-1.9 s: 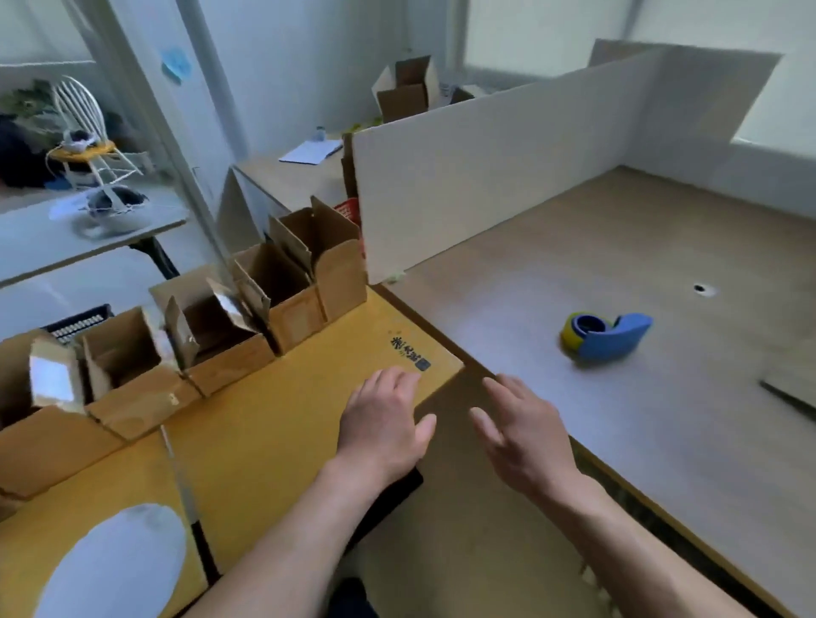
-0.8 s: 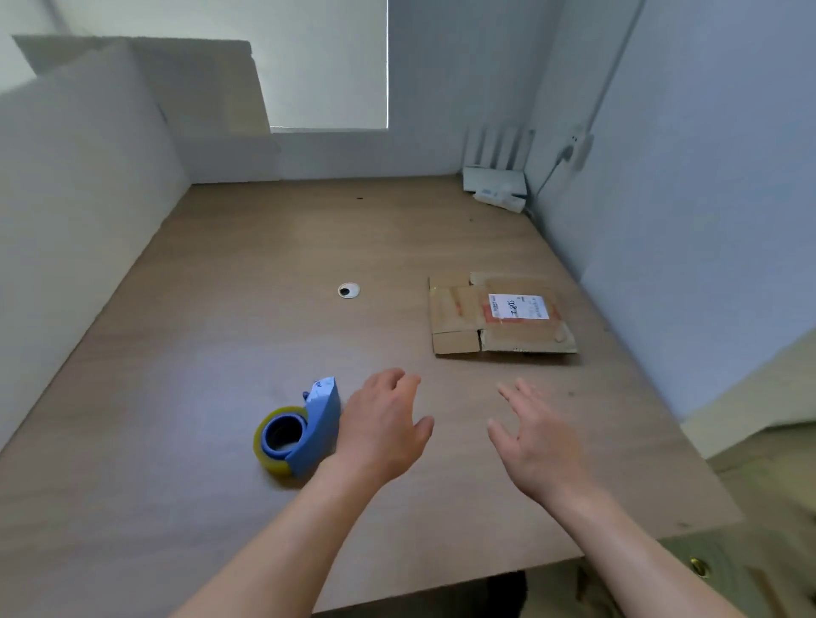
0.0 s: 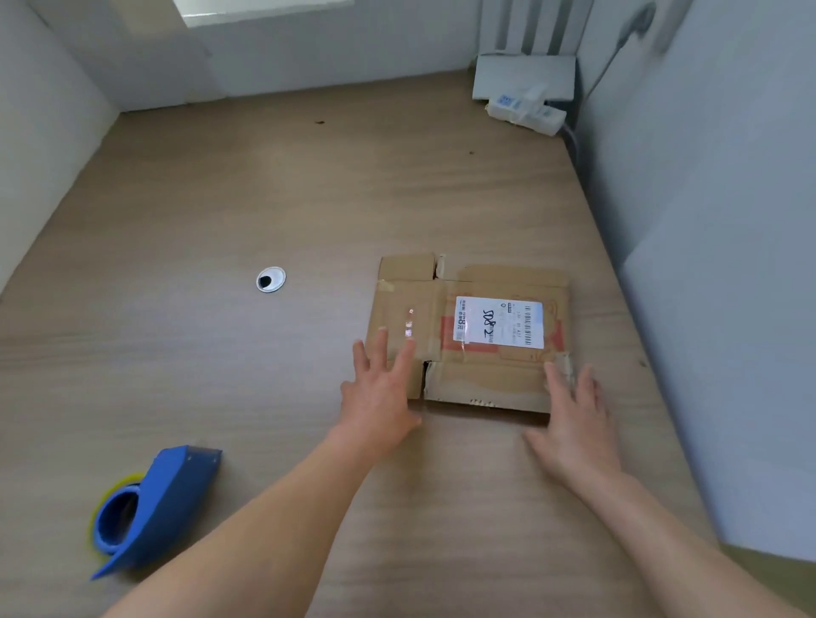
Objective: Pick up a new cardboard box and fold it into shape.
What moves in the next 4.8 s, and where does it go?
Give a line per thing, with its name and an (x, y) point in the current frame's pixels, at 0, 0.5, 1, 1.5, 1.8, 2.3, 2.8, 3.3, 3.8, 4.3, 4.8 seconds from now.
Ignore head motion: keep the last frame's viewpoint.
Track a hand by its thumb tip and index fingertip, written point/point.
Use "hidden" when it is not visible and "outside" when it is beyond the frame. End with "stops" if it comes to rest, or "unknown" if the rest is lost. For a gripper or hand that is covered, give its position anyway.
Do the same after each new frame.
small cardboard box with white label: (471, 334) (477, 313) (426, 443) (406, 548) (416, 551) (400, 515) (380, 493) (375, 490) (381, 481) (334, 469) (363, 483)
left hand: (414, 416)/(408, 337) (409, 371)/(403, 332) (264, 410)/(256, 438) (323, 557)/(305, 530) (334, 564)/(287, 512) (337, 532)/(308, 480) (287, 473)/(275, 487) (276, 462)/(267, 476) (249, 438)/(257, 409) (235, 496)/(237, 482) (289, 535)/(281, 487)
right hand: (526, 429)/(556, 364) (548, 384)/(555, 347) (524, 368)/(548, 384) (496, 473)/(482, 464) (468, 498)/(486, 532) (448, 455)/(480, 469) (429, 428)/(438, 411) (424, 429)/(433, 417) (444, 407)/(440, 410) (386, 527)/(417, 487) (420, 512)/(429, 526)

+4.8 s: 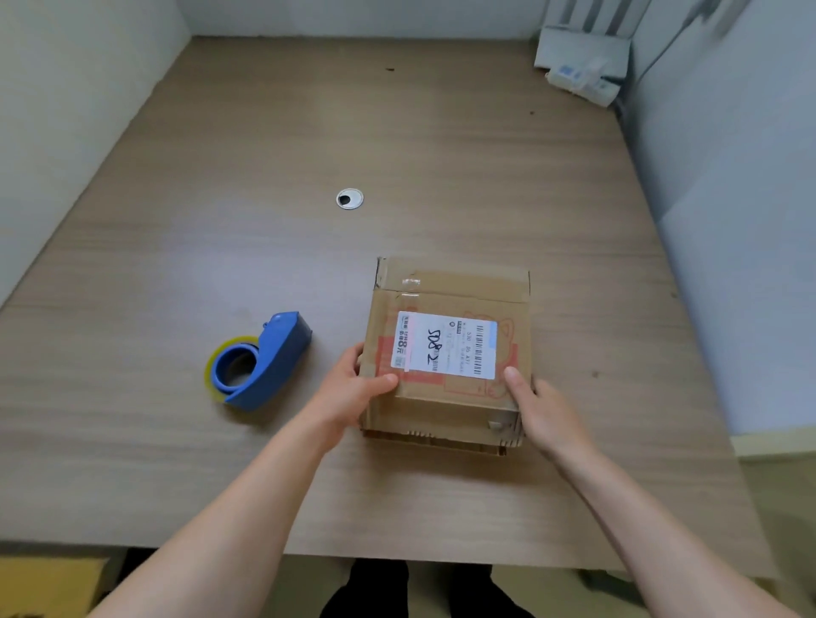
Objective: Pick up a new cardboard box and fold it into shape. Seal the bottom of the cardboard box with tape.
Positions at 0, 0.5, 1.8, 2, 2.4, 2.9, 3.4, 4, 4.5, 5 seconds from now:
small cardboard box with white label: (447, 354) (444, 369) (454, 404) (434, 397) (426, 396) (412, 397) (417, 397) (424, 413) stops
blue tape dispenser with yellowish tape roll: (259, 362) (259, 362) (259, 362) (259, 362) (259, 362) (259, 362) (261, 357) (343, 329) (366, 363) (371, 369)
left hand: (397, 377)/(385, 345) (397, 442)/(386, 399) (394, 370)/(389, 382) (369, 354)/(356, 343) (373, 359)/(367, 332) (363, 355)/(360, 324) (269, 381)/(255, 369) (283, 357)/(307, 322) (305, 372)/(343, 354) (313, 376)/(349, 366)
right hand: (506, 368)/(502, 390) (496, 447)/(511, 409) (510, 380)/(514, 384) (500, 371)/(508, 346) (473, 367)/(495, 333) (446, 380)/(430, 375) (424, 388)/(428, 382) (450, 360)/(451, 324) (440, 370)/(438, 341) (436, 372)/(430, 354)

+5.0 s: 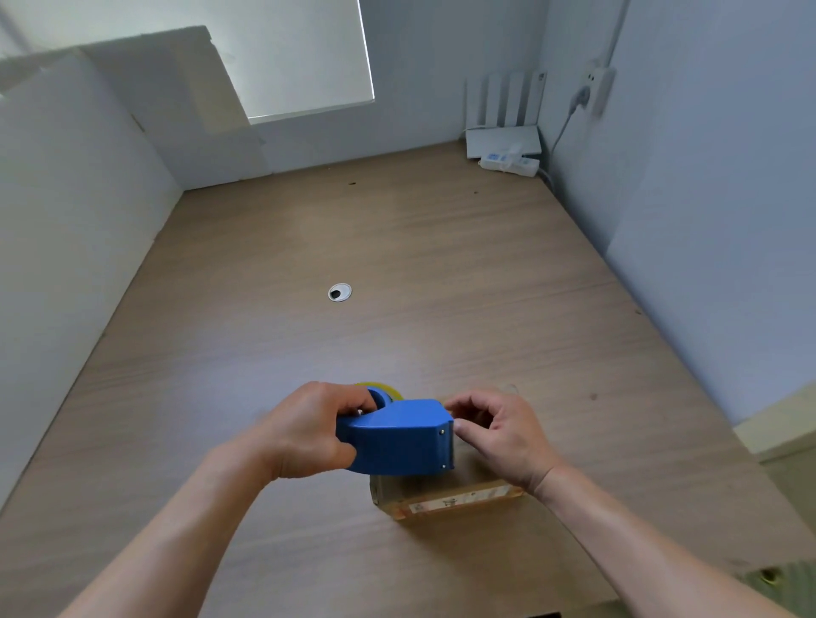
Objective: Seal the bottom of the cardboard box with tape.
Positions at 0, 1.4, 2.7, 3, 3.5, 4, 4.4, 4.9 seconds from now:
small cardboard box with white label: (449, 474) (449, 474) (449, 474) (449, 474) (458, 464) (449, 463) (454, 454) (452, 456)
blue tape dispenser with yellowish tape roll: (393, 432) (400, 427) (386, 423) (417, 422) (425, 421) (419, 418) (288, 467) (287, 474)
left hand: (344, 448)/(374, 431) (369, 463)/(364, 451) (395, 403)/(372, 413) (429, 397)/(407, 406) (441, 393)/(422, 401) (426, 395)/(399, 401) (279, 450)/(259, 460) (288, 455)/(259, 463)
right hand: (450, 423)/(440, 407) (462, 421)/(448, 373) (498, 407)/(491, 417) (538, 423)/(536, 399) (534, 446)/(546, 422) (521, 414)/(522, 400) (520, 416)/(525, 408) (519, 416)/(521, 408)

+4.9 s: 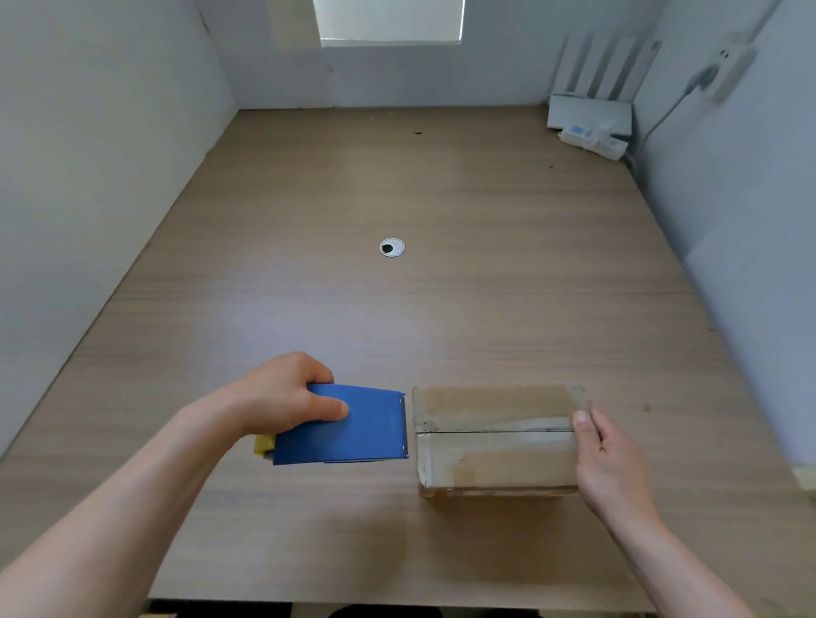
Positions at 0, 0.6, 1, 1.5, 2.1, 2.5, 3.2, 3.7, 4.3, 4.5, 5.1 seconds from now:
small cardboard box with white label: (498, 440) (500, 441) (498, 440) (500, 438) (524, 433) (524, 447) (496, 425) (487, 424) stops
blue tape dispenser with yellowish tape roll: (333, 424) (345, 436) (330, 409) (329, 424) (329, 424) (329, 424) (335, 415) (339, 407) (383, 370) (402, 375) (358, 338)
left hand: (343, 407)/(313, 410) (361, 403)/(335, 407) (333, 430)/(316, 435) (441, 421)/(407, 389) (459, 373)/(416, 348) (535, 453)/(457, 385) (367, 443)/(331, 422) (332, 439)/(331, 426) (341, 408)/(353, 393) (375, 411)/(372, 393) (368, 322)/(342, 334)
right hand: (580, 415)/(579, 406) (580, 415)/(582, 402) (581, 417)/(585, 406) (585, 418)/(577, 416) (570, 469)/(581, 417) (575, 468)/(599, 486) (532, 460)/(536, 428) (527, 443)/(560, 402) (442, 367)/(439, 341) (464, 360)/(463, 365) (535, 335)/(540, 342)

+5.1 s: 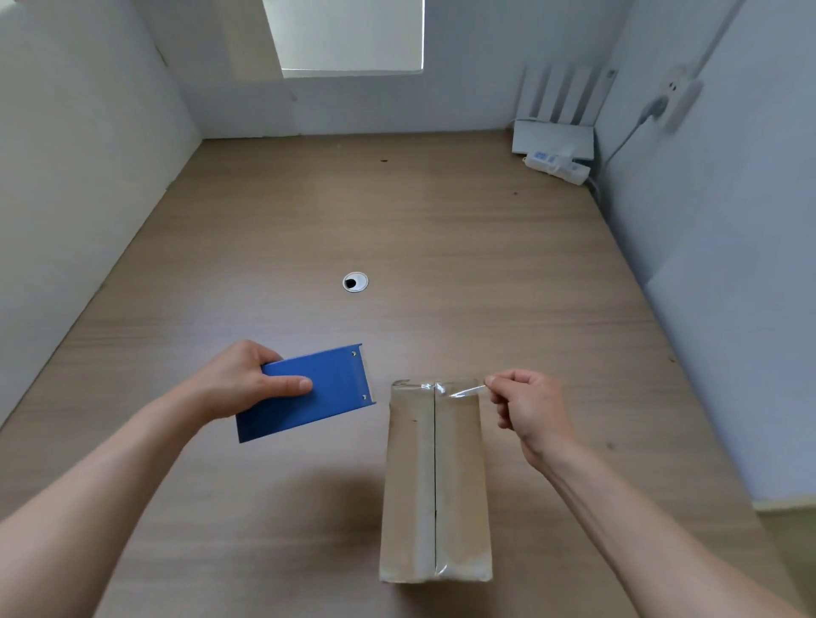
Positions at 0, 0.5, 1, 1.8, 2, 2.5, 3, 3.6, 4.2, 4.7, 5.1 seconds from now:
small cardboard box with white label: (436, 482) (436, 482) (436, 482) (436, 482) (436, 482) (441, 480) (442, 479) (447, 479) (443, 479) (446, 453) (457, 456)
blue tape dispenser with yellowish tape roll: (306, 394) (310, 387) (333, 396) (307, 416) (304, 418) (302, 426) stops
left hand: (308, 385)/(285, 395) (315, 376)/(291, 388) (339, 383)/(313, 394) (313, 432)/(290, 441) (331, 423)/(315, 401) (411, 379)/(415, 368) (434, 377)/(439, 378) (419, 365)/(428, 389) (425, 366)/(392, 344) (378, 462)/(351, 407) (386, 394)/(396, 386)
right hand: (488, 383)/(491, 393) (480, 384)/(481, 394) (419, 408)/(431, 356) (413, 420)/(432, 365) (415, 419)/(432, 364) (457, 398)/(470, 361) (451, 387)/(446, 384) (473, 377)/(452, 373) (475, 382)/(466, 380) (529, 445)/(532, 487) (491, 505)/(510, 428)

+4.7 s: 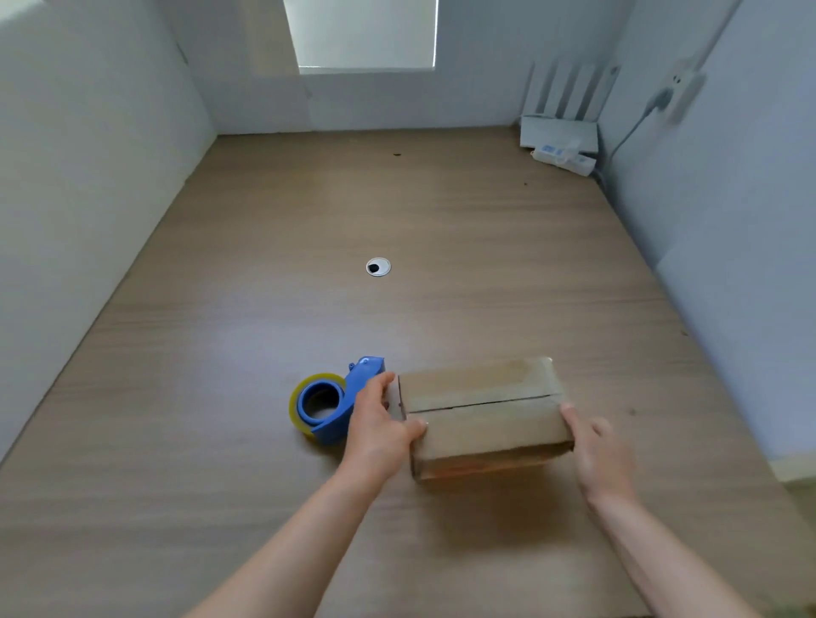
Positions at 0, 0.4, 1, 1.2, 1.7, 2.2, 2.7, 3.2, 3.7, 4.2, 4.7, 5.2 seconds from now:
small cardboard box with white label: (485, 417) (497, 418) (489, 445) stops
blue tape dispenser with yellowish tape roll: (335, 400) (335, 400) (342, 394) (344, 394) (345, 337) (379, 352) (393, 393) (360, 386) (362, 389) (343, 405) (346, 406) (336, 402)
left hand: (425, 422)/(395, 374) (429, 359)/(437, 352) (358, 419)/(330, 400) (345, 416)/(333, 410) (316, 385)/(321, 357) (347, 390)/(352, 365) (388, 427)/(359, 408) (365, 397)/(340, 395) (368, 399)/(346, 397) (348, 416)/(325, 417) (347, 421)/(329, 415) (343, 415)/(323, 410)
right hand: (567, 404)/(570, 443) (537, 456)/(549, 387) (513, 426)/(528, 367) (513, 430)/(518, 383) (473, 351)/(467, 315) (452, 343)/(447, 340) (455, 341)/(456, 351) (490, 329)/(491, 340) (488, 339)/(499, 329) (453, 382)/(448, 339) stops

